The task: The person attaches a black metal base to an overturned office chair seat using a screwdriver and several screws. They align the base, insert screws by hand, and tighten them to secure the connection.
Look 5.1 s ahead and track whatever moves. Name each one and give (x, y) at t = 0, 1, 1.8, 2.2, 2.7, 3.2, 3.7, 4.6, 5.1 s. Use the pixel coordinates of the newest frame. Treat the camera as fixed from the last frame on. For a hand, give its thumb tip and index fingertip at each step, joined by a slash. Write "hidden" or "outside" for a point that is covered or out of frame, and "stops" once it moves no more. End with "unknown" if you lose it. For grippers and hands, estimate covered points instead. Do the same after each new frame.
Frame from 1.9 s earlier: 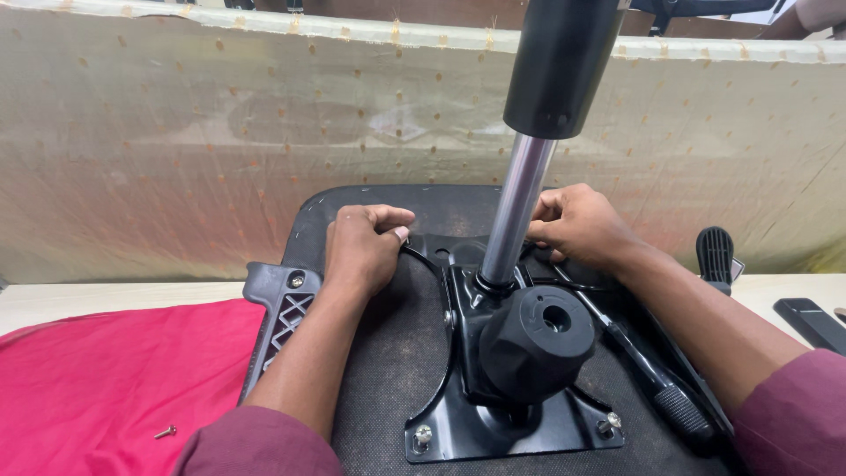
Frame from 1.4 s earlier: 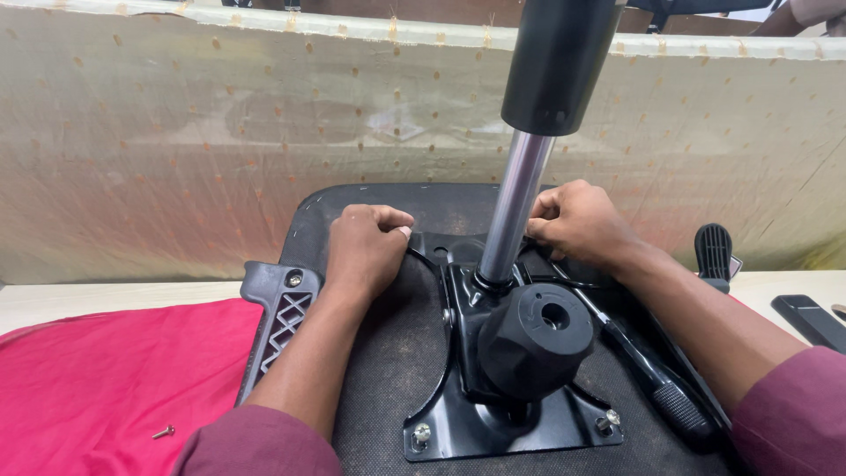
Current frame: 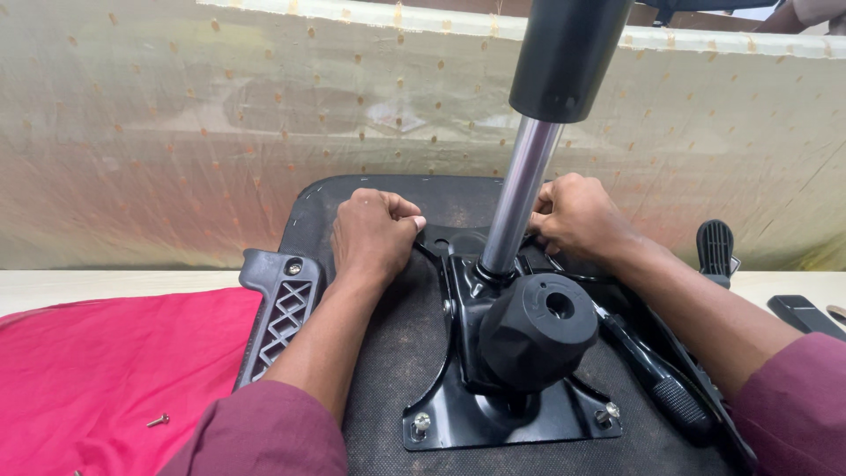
silver screw: hidden (393, 213) (403, 226) stops
left hand: (418, 220)/(415, 214) (415, 210)/(385, 183) (541, 185)/(534, 247) (545, 243)/(514, 263) (530, 243)/(502, 256) (527, 247)/(501, 263) (534, 244)/(505, 246) (531, 243)/(503, 243) (536, 253)/(510, 256)
right hand: (523, 218)/(529, 224) (538, 184)/(533, 193) (695, 301)/(648, 319) (633, 322)/(615, 328) (519, 344)/(603, 348) (539, 343)/(599, 349) (603, 240)/(570, 240) (589, 229)/(567, 237) (583, 211)/(574, 225)

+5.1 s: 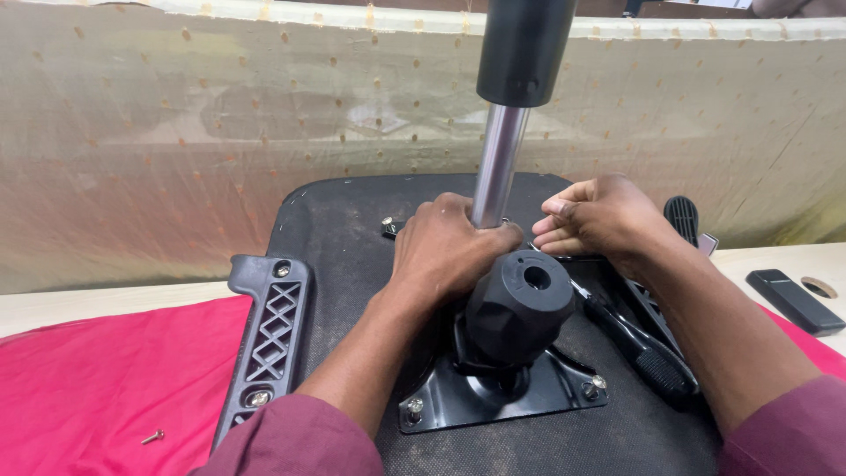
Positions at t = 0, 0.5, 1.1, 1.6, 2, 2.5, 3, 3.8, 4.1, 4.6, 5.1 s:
silver screw: hidden (532, 193) (506, 215) hidden hidden hidden hidden hidden hidden hidden hidden
left hand: (511, 239)/(488, 245) (376, 207)/(374, 211) (397, 211)/(388, 212) (390, 216)/(389, 213) (386, 219)/(388, 205) (390, 218)/(387, 205) (398, 220)/(387, 217) (399, 222)/(381, 216) (396, 222)/(385, 221) stops
right hand: (554, 200)/(547, 214) (523, 179)/(517, 193) (505, 203)/(507, 207) (501, 217)/(501, 216) (503, 215)/(502, 213) (507, 215)/(506, 213) (491, 214)/(503, 214) (507, 211)/(505, 209) (501, 214)/(499, 215) (497, 208)/(507, 205) (493, 216)/(504, 220)

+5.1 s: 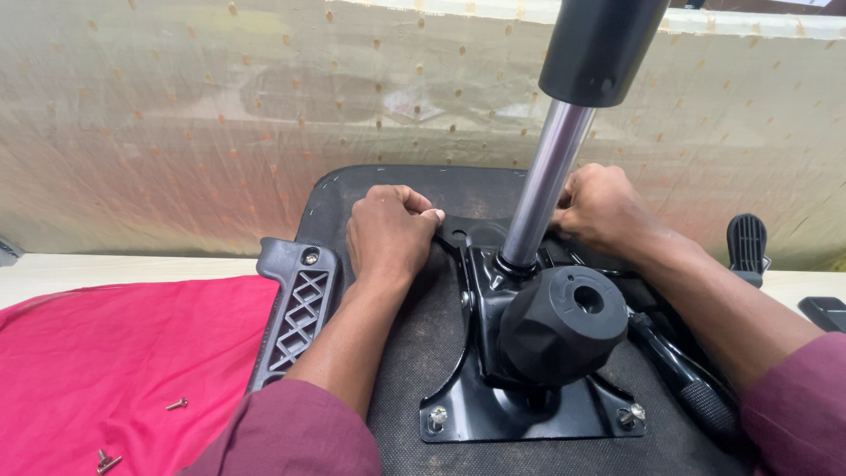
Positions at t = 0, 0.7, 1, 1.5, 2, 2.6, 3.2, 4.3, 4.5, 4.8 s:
left hand: (437, 215)/(430, 214) (437, 215)/(431, 214) (439, 215)/(431, 214) (429, 214)/(431, 201) (439, 212)/(423, 214) (443, 208)/(413, 203) (429, 217)/(427, 226) (436, 214)/(429, 216) (431, 211)/(427, 205) (433, 215)/(410, 218)
right hand: (541, 217)/(551, 223) (556, 209)/(571, 220) (558, 192)/(553, 213) (552, 216)/(561, 224) (551, 217)/(558, 220) (546, 216)/(566, 224) (538, 215)/(556, 219) (547, 210)/(558, 209) (542, 218)/(553, 213) (539, 215)/(552, 214)

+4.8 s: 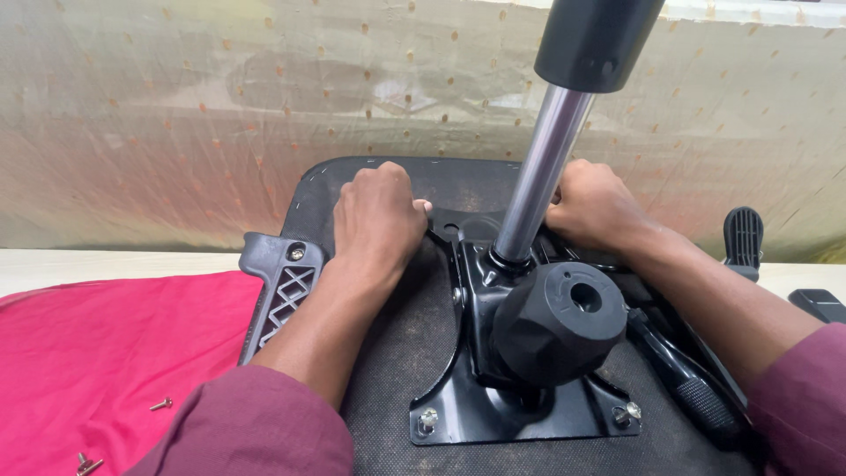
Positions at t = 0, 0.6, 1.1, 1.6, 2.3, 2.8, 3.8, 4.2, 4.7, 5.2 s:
left hand: (425, 206)/(401, 209) (427, 207)/(416, 205) (422, 205)/(417, 188) (420, 204)/(419, 200) (430, 203)/(412, 191) (422, 203)/(414, 182) (416, 205)/(411, 186) (415, 207)/(414, 192) (421, 207)/(413, 191) (415, 206)/(412, 182)

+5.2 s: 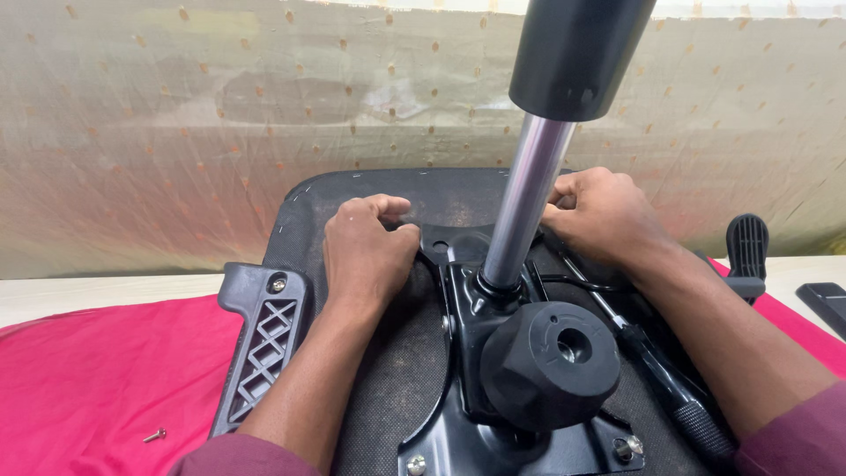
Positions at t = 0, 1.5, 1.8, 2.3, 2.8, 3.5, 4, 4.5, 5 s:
right hand: (535, 212)/(550, 221) (528, 223)/(548, 227) (535, 224)/(553, 220) (532, 224)/(542, 220) (535, 228)/(543, 230) (527, 225)/(543, 223) (524, 224)/(547, 230) (527, 219)/(543, 220) (522, 226)/(544, 225)

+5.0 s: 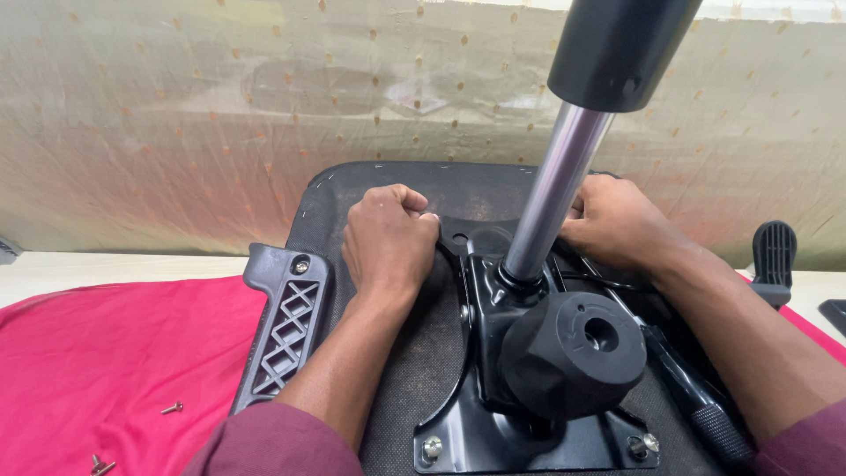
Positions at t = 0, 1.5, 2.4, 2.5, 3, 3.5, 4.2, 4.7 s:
left hand: (425, 220)/(423, 205) (444, 216)/(431, 200) (442, 225)/(436, 205) (441, 225)/(433, 206) (445, 229)/(441, 211) (443, 227)/(433, 209) (445, 225)/(444, 214) (445, 228)/(436, 208)

